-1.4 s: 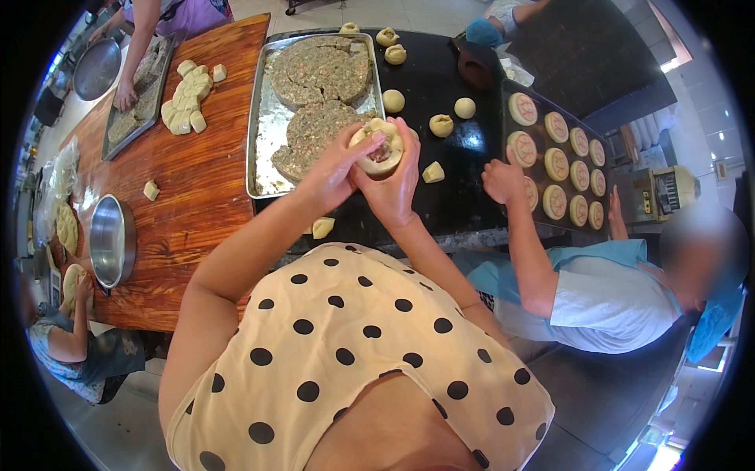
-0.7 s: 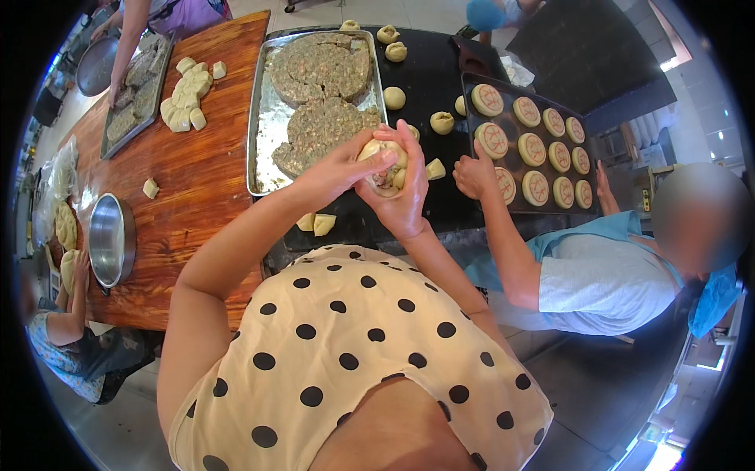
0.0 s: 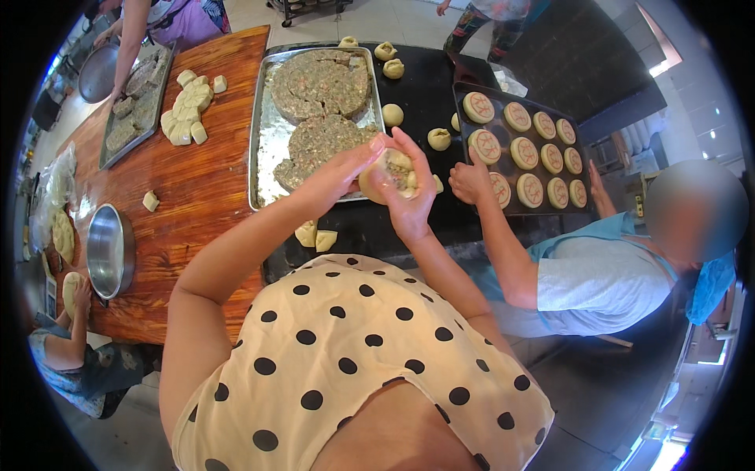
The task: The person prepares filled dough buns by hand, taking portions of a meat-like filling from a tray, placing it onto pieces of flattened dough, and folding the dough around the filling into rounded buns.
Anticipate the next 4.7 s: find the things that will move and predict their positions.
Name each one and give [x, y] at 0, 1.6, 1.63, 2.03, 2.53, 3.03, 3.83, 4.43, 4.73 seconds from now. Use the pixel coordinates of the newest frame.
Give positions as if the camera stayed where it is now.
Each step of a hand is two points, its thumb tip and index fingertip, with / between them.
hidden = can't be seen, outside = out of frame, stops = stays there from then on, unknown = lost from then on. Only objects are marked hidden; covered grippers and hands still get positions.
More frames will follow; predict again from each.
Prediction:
filled dough bun: [390, 175] [357, 162] [357, 161] [375, 161] [377, 176] [377, 165] [389, 172] [377, 195] [369, 211]
left hand: [380, 148]/[394, 149] [335, 134]/[354, 134] [334, 133]/[353, 133] [335, 122]/[368, 128] [361, 127]/[389, 145] [375, 131]/[395, 140] [404, 138]/[417, 143] [384, 160]/[398, 164] [379, 174]/[393, 179]
right hand: [377, 168]/[393, 132] [352, 145]/[347, 123] [350, 144]/[348, 120] [376, 140]/[381, 138] [358, 170]/[375, 135] [394, 152]/[399, 128] [423, 158]/[422, 132] [406, 172]/[401, 168] [402, 182]/[397, 180]

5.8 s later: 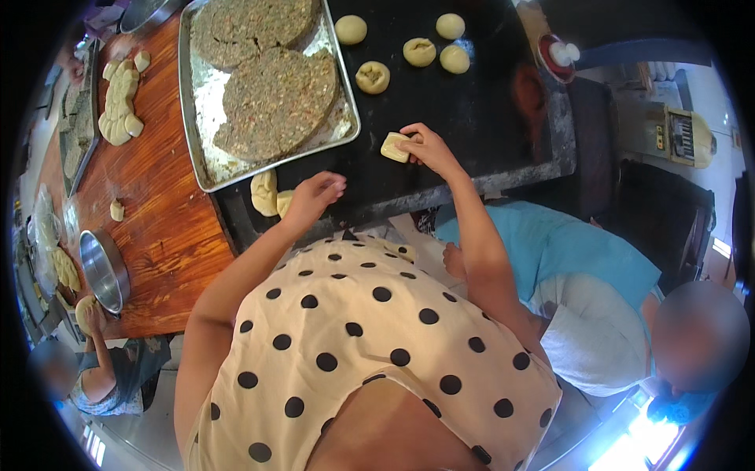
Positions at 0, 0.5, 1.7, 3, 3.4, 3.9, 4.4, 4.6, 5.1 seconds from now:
piece of pale dough: [395, 147] [389, 163] [380, 155] [374, 144] [383, 148] [386, 151] [376, 163] [341, 183] [214, 215]
left hand: [341, 187]/[343, 183] [384, 175]/[385, 170] [361, 182]/[365, 179] [343, 178]/[351, 175] [341, 189]/[349, 191] [329, 189]/[337, 191] [336, 174]/[341, 175] [309, 160]/[333, 162] [208, 200]/[226, 190]
right hand: [398, 147]/[404, 137] [391, 137]/[404, 123] [388, 130]/[405, 109] [376, 132]/[400, 111] [399, 129]/[414, 112] [391, 140]/[407, 121] [387, 159]/[397, 148] [359, 179]/[367, 167] [215, 145]/[216, 127]

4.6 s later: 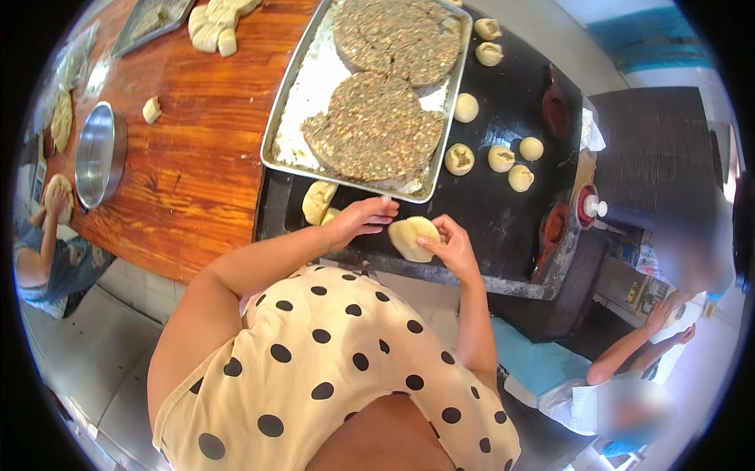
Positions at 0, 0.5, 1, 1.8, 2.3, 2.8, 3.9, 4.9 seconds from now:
piece of pale dough: [413, 238] [279, 193] [262, 188] [348, 115] [412, 162] [427, 160] [402, 159] [399, 168]
portion of meat-like filling: hidden hidden [316, 152] [354, 119] [415, 162] [425, 167] [400, 165] [397, 170]
left hand: [385, 199]/[397, 209] [267, 171]/[286, 172] [252, 178]/[266, 174] [338, 97]/[364, 101] [415, 144]/[424, 144] [426, 151]/[430, 154] [392, 118]/[411, 132] [406, 130]/[422, 141]
right hand: [418, 239]/[427, 232] [303, 125]/[313, 109] [307, 147]/[315, 132] [342, 138]/[385, 101] [452, 160]/[433, 146] [451, 165]/[442, 153] [424, 152]/[421, 140] [425, 157]/[417, 140]

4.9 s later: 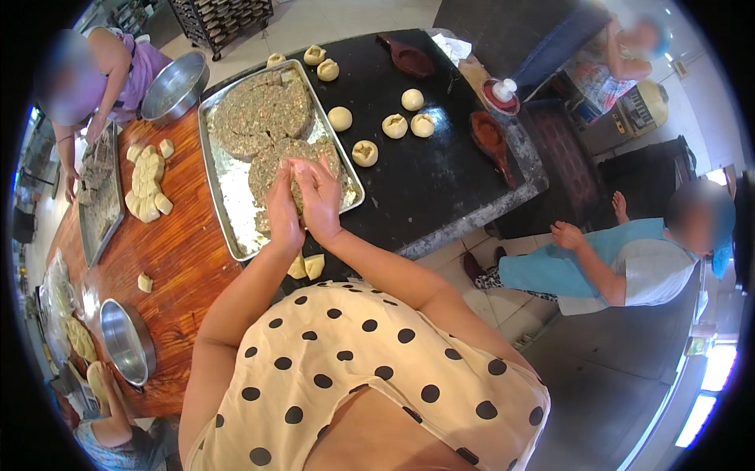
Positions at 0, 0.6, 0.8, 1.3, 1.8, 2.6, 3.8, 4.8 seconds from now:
piece of pale dough: [297, 188] [305, 175] [300, 169] [291, 177] [287, 170] [301, 150] [277, 176] [294, 172]
portion of meat-like filling: [297, 191] [305, 177] [302, 173] [291, 175] [288, 168] [303, 147] [274, 176] [292, 172]
left hand: [280, 164]/[301, 162] [287, 156]/[302, 151] [285, 157]/[294, 153] [259, 153]/[290, 158] [257, 143]/[290, 156] [274, 181]/[267, 174] [245, 152]/[273, 158] [276, 155]/[287, 156]
right hand: [300, 167]/[292, 163] [307, 148]/[303, 143] [302, 151]/[297, 143] [295, 141]/[282, 158] [289, 141]/[283, 143] [313, 128]/[308, 130] [281, 138]/[264, 156] [296, 153]/[288, 146]

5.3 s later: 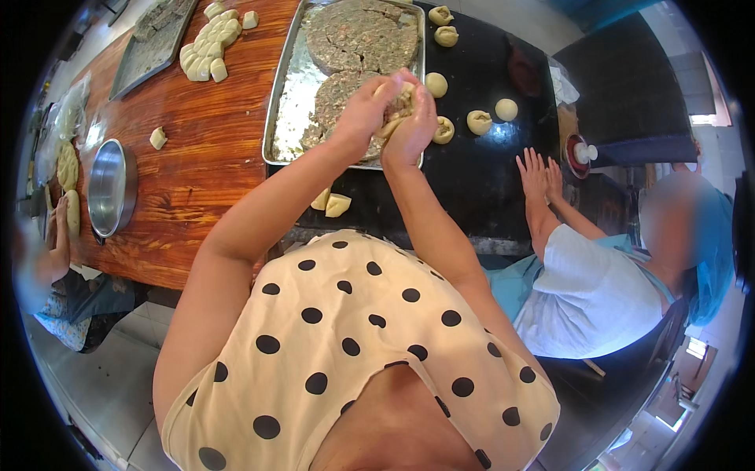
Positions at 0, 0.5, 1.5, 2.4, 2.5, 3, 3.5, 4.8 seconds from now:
piece of pale dough: [398, 112] [388, 115] [398, 126] [435, 123] [425, 130] [428, 121] [427, 148] [468, 173]
portion of meat-like filling: [399, 106] [386, 113] [398, 124] [437, 119] [425, 128] [432, 119] [434, 155] [488, 169]
left hand: [389, 75]/[396, 82] [392, 80]/[399, 93] [392, 72]/[409, 84] [421, 78]/[447, 99] [418, 92]/[433, 103] [430, 92]/[443, 93] [441, 132]/[449, 116] [447, 92]/[483, 118]
right hand: [424, 89]/[405, 76] [429, 90]/[398, 79] [442, 106]/[415, 97] [490, 118]/[445, 98] [470, 120]/[431, 100] [385, 138]/[471, 94] [393, 146]/[454, 111] [454, 164]/[474, 146]

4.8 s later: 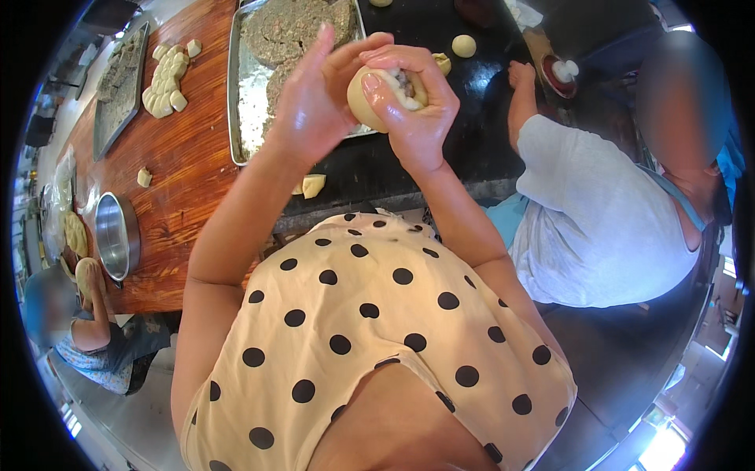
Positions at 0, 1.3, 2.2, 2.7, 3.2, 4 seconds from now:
piece of pale dough: [383, 98] [329, 94] [347, 92] [354, 111] [367, 73] [366, 113]
left hand: [330, 31]/[386, 41] [310, 46]/[342, 54] [328, 59]/[356, 52] [336, 58]/[373, 70] [354, 41]/[374, 44] [362, 86]/[380, 88]
right hand: [357, 92]/[370, 66] [306, 90]/[315, 78] [353, 69]/[361, 45] [353, 92]/[351, 68] [387, 55]/[386, 29] [357, 103]/[375, 71]

